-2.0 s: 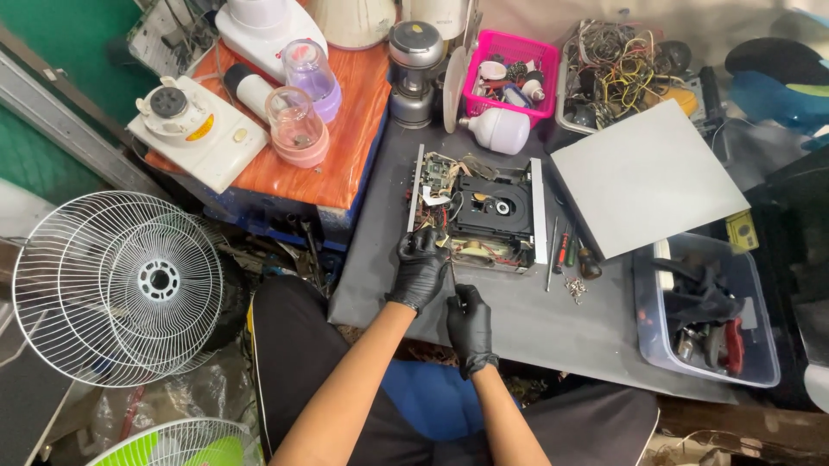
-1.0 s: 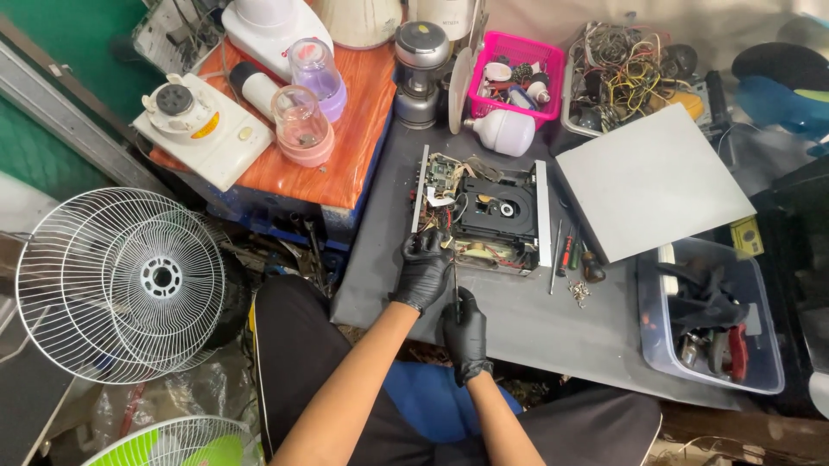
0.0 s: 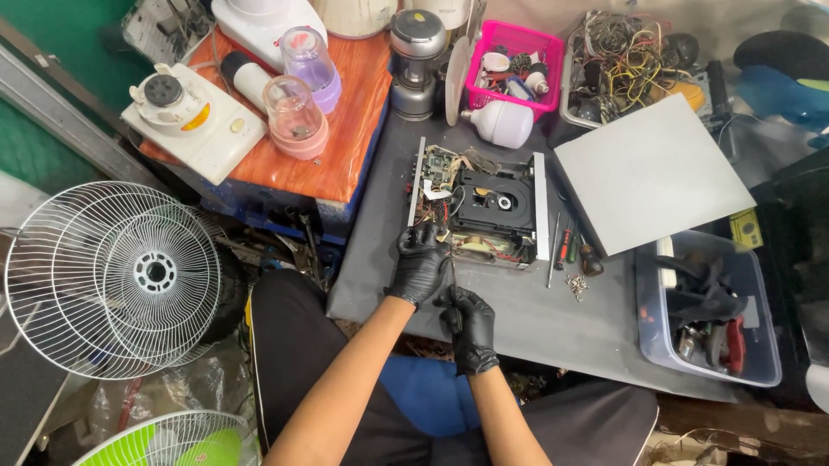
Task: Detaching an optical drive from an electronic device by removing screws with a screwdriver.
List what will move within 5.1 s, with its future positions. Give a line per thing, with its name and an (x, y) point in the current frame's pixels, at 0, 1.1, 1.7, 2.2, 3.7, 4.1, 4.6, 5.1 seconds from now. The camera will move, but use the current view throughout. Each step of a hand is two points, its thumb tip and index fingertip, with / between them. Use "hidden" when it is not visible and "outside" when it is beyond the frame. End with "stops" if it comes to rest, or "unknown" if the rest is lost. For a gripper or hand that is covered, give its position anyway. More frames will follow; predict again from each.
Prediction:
green-handled screwdriver: (455, 290) (510, 262) (500, 249) (507, 253) (496, 295) stops
left hand: (445, 263)/(443, 259) (447, 269)/(449, 248) (454, 258)/(457, 241) (463, 265)/(465, 236) (479, 263)/(487, 251) stops
right hand: (451, 292)/(449, 289) (491, 275)/(511, 252) (486, 257)/(493, 245) (501, 261)/(504, 248) (496, 301)/(488, 299) (491, 301)/(486, 295) (485, 298)/(492, 294) (486, 297)/(481, 296)

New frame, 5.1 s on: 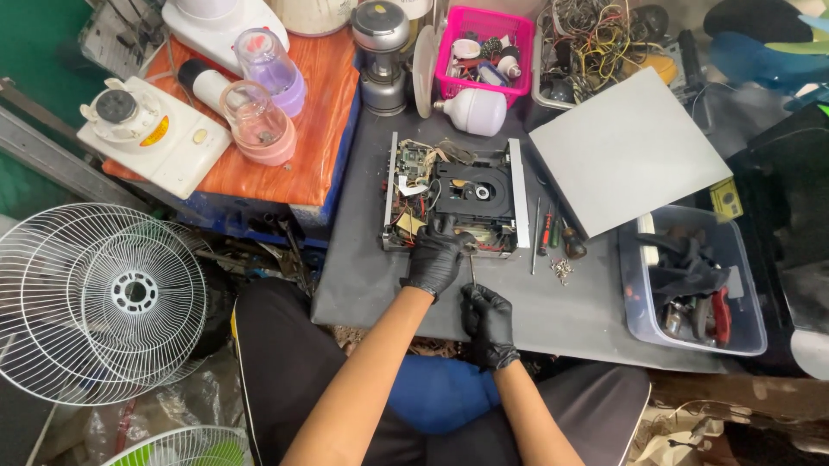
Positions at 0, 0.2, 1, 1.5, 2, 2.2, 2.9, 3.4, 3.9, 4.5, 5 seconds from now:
green-handled screwdriver: (473, 286) (473, 286) (450, 285) (447, 286) (436, 285) stops
left hand: (458, 256)/(467, 248) (457, 256)/(465, 246) (425, 259)/(426, 243) (426, 256)/(423, 251) (427, 254)/(424, 251) (425, 256)/(422, 253) (426, 256)/(426, 250) (426, 256)/(427, 241) (421, 251)/(422, 246) (418, 258)/(422, 249) (424, 260)/(425, 251)
right hand: (469, 290)/(464, 290) (470, 288)/(464, 289) (450, 290)/(449, 283) (449, 296)/(448, 284) (433, 293)/(433, 284) (428, 289)/(432, 279) (430, 287)/(431, 278) (429, 287)/(432, 280) (424, 281)/(419, 284) (428, 285)/(423, 280) (426, 286)/(429, 277)

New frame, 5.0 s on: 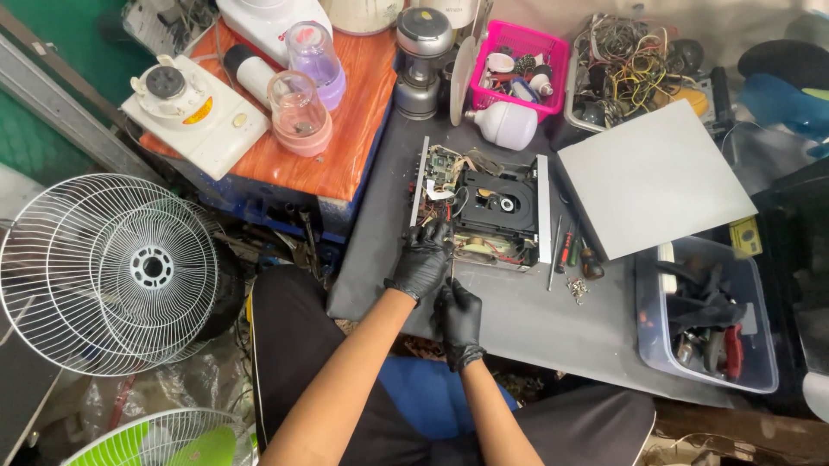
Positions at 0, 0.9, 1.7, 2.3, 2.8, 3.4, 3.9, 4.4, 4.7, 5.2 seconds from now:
green-handled screwdriver: (452, 285) (453, 282) (450, 281) (452, 282) (470, 292) (579, 260) (553, 252) (551, 273) stops
left hand: (445, 263)/(447, 254) (442, 263)/(445, 255) (449, 260)/(453, 238) (448, 258)/(456, 235) (451, 266)/(451, 242) (530, 274)/(534, 244) (537, 286)/(562, 251) (479, 253)/(480, 238) (474, 252)/(476, 240) (471, 250)/(475, 242)
right hand: (443, 290)/(446, 281) (450, 289)/(455, 282) (447, 284)/(451, 276) (447, 281)/(443, 279) (460, 302)/(461, 283) (560, 265)/(582, 241) (542, 267)/(554, 247) (502, 272)/(504, 246) (490, 257)/(490, 243) (494, 257)/(491, 246)

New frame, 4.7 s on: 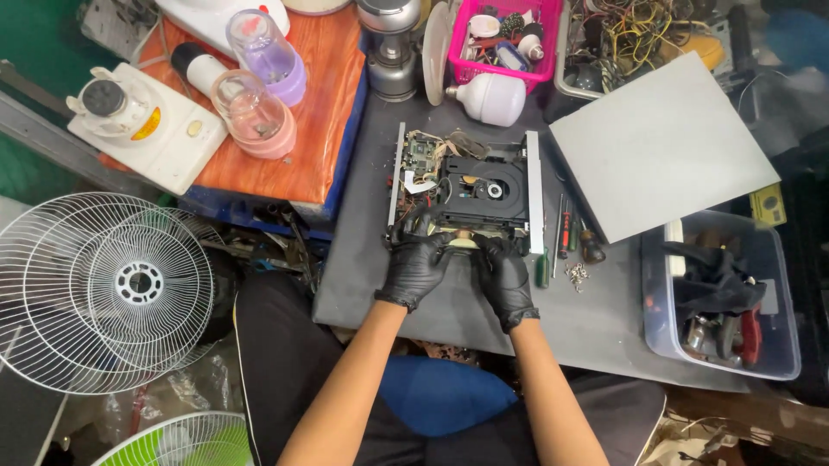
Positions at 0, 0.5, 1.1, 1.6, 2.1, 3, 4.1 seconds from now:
left hand: (455, 251)/(456, 237) (450, 250)/(454, 241) (393, 242)/(382, 207) (389, 248)/(385, 216) (460, 263)/(470, 236) (448, 254)/(459, 228) (502, 286)/(504, 248)
right hand: (475, 252)/(474, 238) (481, 251)/(477, 240) (454, 252)/(455, 231) (452, 247)/(442, 241) (525, 241)/(544, 222) (513, 257)/(531, 251) (521, 206)/(550, 186)

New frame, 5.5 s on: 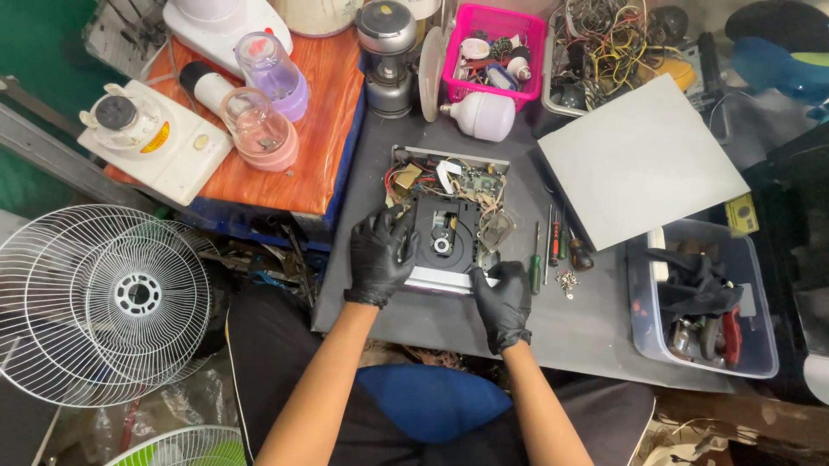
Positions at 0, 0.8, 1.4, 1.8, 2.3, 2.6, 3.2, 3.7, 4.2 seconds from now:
open DVD player chassis: (446, 221) (434, 221) (432, 215) (457, 211) (456, 205) (459, 206) (469, 207) stops
left hand: (411, 236)/(412, 212) (434, 264)/(357, 251) (401, 246)/(348, 213) (409, 218)/(380, 172) (407, 195)/(378, 167) (416, 236)/(381, 209) (418, 226)/(391, 192) (423, 235)/(410, 194) (443, 258)/(443, 235)
right hand: (477, 271)/(489, 276) (506, 185)/(511, 173) (522, 205)/(513, 204) (539, 240)/(537, 237) (523, 243)/(530, 236) (528, 242)/(533, 236) (535, 260)/(534, 256) (530, 264)/(546, 233) (468, 279)/(470, 280)

